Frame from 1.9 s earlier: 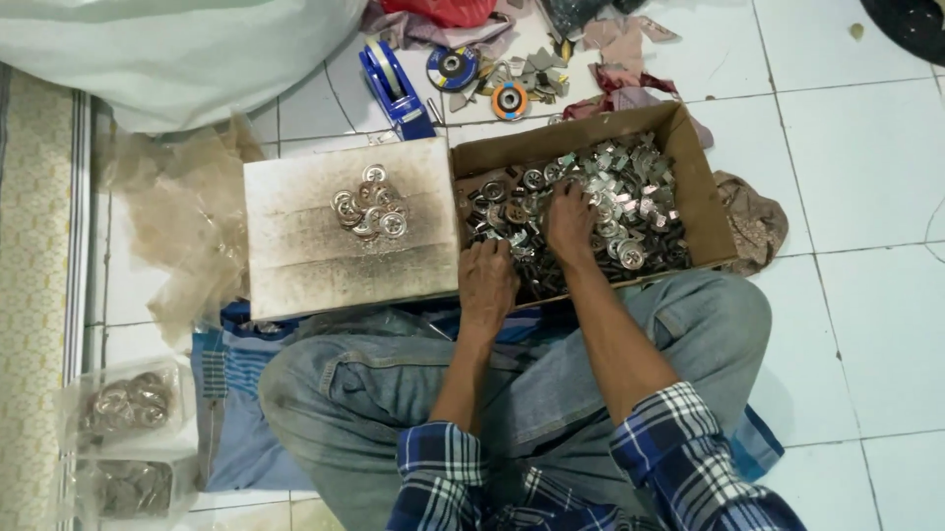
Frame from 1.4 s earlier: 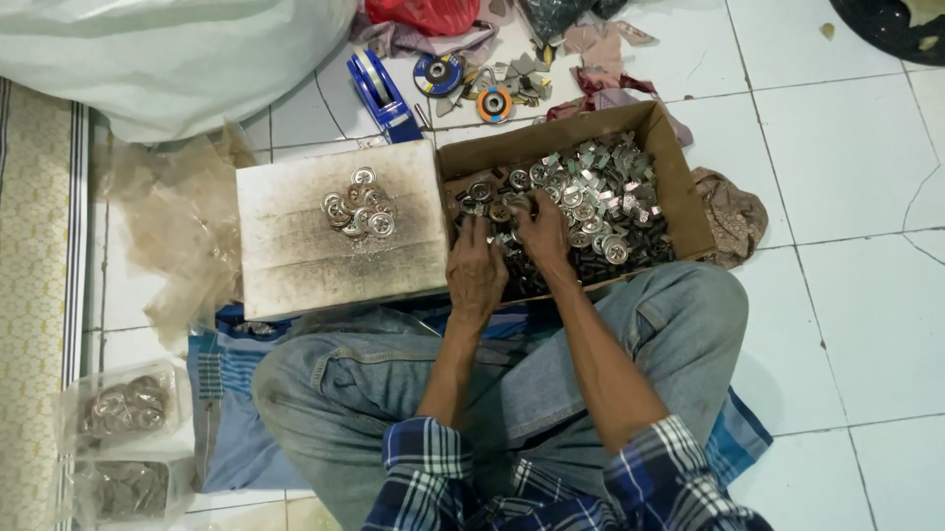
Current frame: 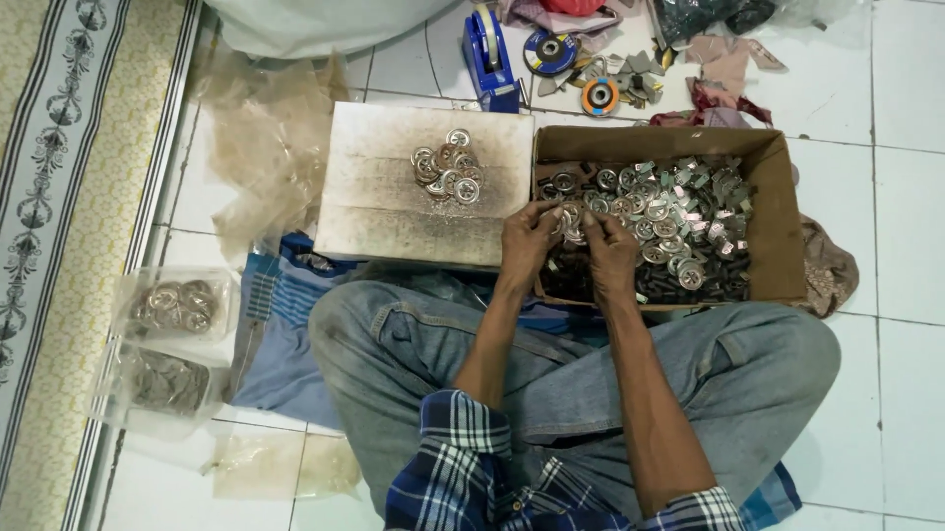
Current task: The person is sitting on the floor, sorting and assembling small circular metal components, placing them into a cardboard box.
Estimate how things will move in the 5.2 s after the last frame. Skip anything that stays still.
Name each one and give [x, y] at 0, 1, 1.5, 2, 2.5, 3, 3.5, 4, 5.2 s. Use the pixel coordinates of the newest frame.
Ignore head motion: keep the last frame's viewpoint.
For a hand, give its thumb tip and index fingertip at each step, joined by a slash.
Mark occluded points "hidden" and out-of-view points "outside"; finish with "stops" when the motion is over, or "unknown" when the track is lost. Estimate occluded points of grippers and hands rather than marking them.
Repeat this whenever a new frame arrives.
bunch of round metal discs: [571, 220] [530, 239] [431, 181] [436, 176] [436, 179] [451, 179] [455, 184] hidden hidden
left hand: [562, 209]/[560, 201] [520, 234]/[520, 226] [424, 185]/[409, 173] [434, 174]/[407, 157] [424, 176]/[393, 159] [437, 171]/[402, 155] [439, 168]/[405, 157] [458, 184]/[433, 163] [568, 225]/[568, 226]
right hand: [592, 217]/[589, 214] [550, 229]/[551, 225] [441, 195]/[452, 156] [451, 184]/[457, 162] [454, 185]/[457, 168] [464, 182]/[470, 160] [486, 189]/[482, 165] [588, 230]/[629, 218] [605, 222]/[601, 225]

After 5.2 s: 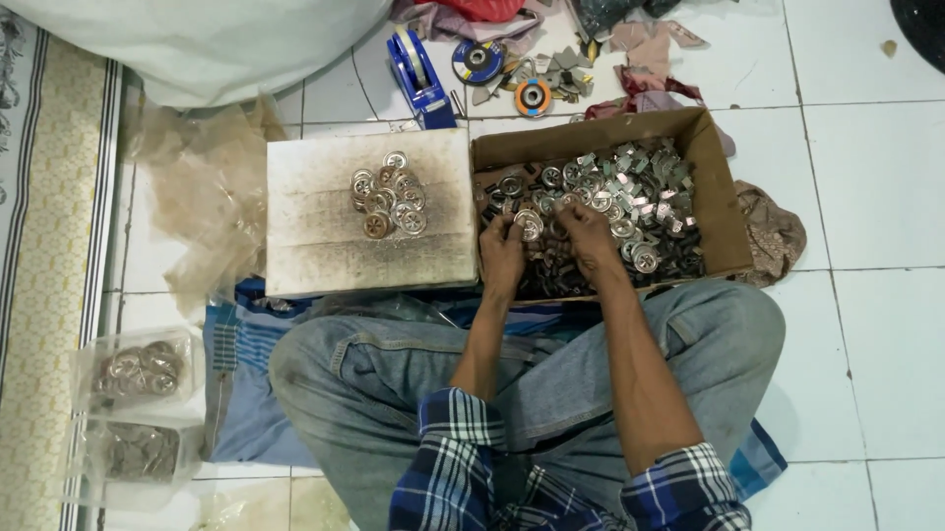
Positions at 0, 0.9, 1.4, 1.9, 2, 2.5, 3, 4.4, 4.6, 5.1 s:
bunch of round metal discs: [530, 224] [527, 216] [533, 214] [523, 222] [510, 221] [276, 254] [270, 208] [382, 210] stops
left hand: [519, 219]/[520, 220] [513, 216]/[518, 211] [523, 213]/[520, 215] [528, 216]/[526, 217] [542, 227]/[532, 221] [352, 231]/[337, 221] [351, 199]/[329, 195] [543, 249]/[544, 228] [546, 265]/[552, 247] [551, 225]/[548, 221]
right hand: [553, 210]/[551, 214] [542, 210]/[548, 201] [563, 193]/[570, 188] [551, 206]/[561, 204] [551, 204]/[559, 203] [383, 220]/[383, 200] [376, 206]/[367, 193] [627, 236]/[627, 239] [608, 237]/[615, 228] [570, 228]/[568, 227]

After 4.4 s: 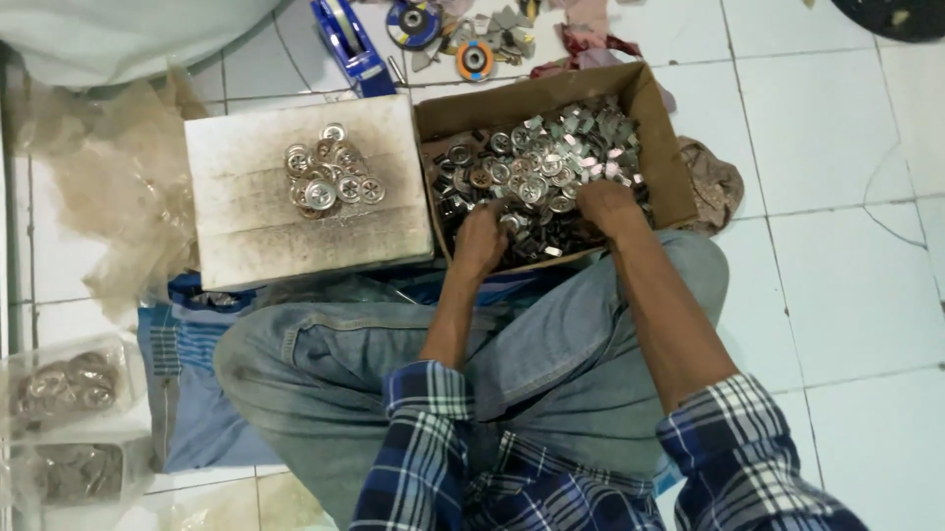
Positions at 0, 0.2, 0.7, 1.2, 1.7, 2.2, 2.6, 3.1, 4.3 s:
left hand: [508, 226]/[508, 204] [512, 242]/[516, 223] [515, 202]/[511, 197] [488, 199]/[494, 190] [503, 201]/[500, 200] [507, 195]/[510, 193] [508, 203]/[508, 192] [525, 206]/[517, 192] [521, 206]/[521, 193]
right hand: [589, 206]/[590, 209] [572, 208]/[577, 199] [534, 203]/[532, 202] [543, 187]/[544, 183] [544, 178]/[543, 173] [540, 184]/[540, 178] [542, 189]/[543, 179] [540, 191]/[541, 182] [548, 185]/[549, 186]

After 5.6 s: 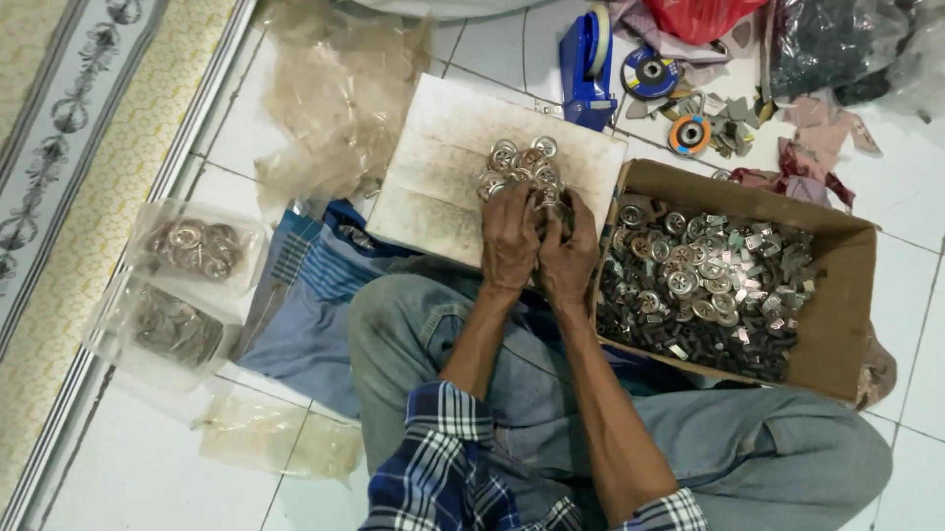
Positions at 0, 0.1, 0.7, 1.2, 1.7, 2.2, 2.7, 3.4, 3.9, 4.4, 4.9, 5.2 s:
bunch of round metal discs: [540, 209] [536, 205] [518, 200] [540, 200] [536, 217] [551, 243] [551, 243] [551, 243] [551, 243] [551, 243] hidden hidden
bunch of round metal discs: hidden hidden hidden hidden hidden hidden hidden [646, 275] [650, 272] [646, 272] [586, 274] [510, 195]
left hand: [536, 197]/[532, 176] [532, 197]/[526, 176] [489, 199]/[488, 172] [526, 201]/[518, 170] [519, 211]/[502, 179] [622, 319]/[653, 283] [622, 325]/[622, 297] [656, 289]/[652, 282] [654, 281]/[645, 283] [666, 289]/[658, 283] [594, 286]/[580, 267] [506, 216]/[491, 192]
right hand: [555, 211]/[569, 187] [550, 213]/[566, 185] [510, 230]/[536, 188] [535, 220]/[554, 201] [544, 231]/[540, 220] [635, 295]/[642, 284] [646, 273]/[649, 255] [664, 279]/[667, 271] [671, 276]/[669, 276] [663, 274]/[661, 272] [607, 274]/[618, 266] [517, 212]/[524, 192]

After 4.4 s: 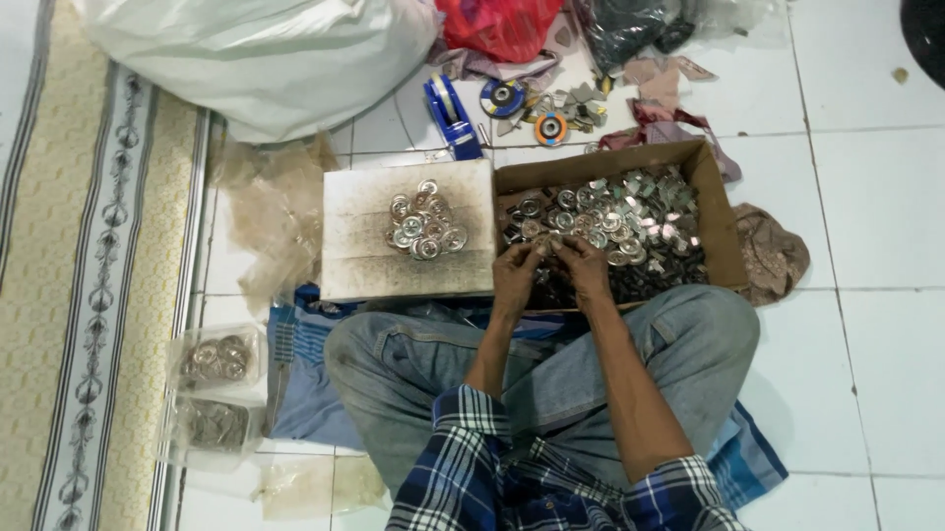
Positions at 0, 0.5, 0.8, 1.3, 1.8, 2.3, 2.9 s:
bunch of round metal discs: [546, 245] [494, 265] [410, 228] [420, 239] stops
left hand: [547, 249]/[543, 248] [489, 270]/[478, 261] [403, 244]/[386, 231] [398, 245]/[376, 228] [523, 277]/[531, 267] stops
right hand: [552, 240]/[557, 240] [498, 257]/[510, 248] [412, 238]/[412, 222] [430, 235]/[422, 219] [539, 235]/[539, 221] [531, 239]/[536, 233] [530, 218]/[534, 205]

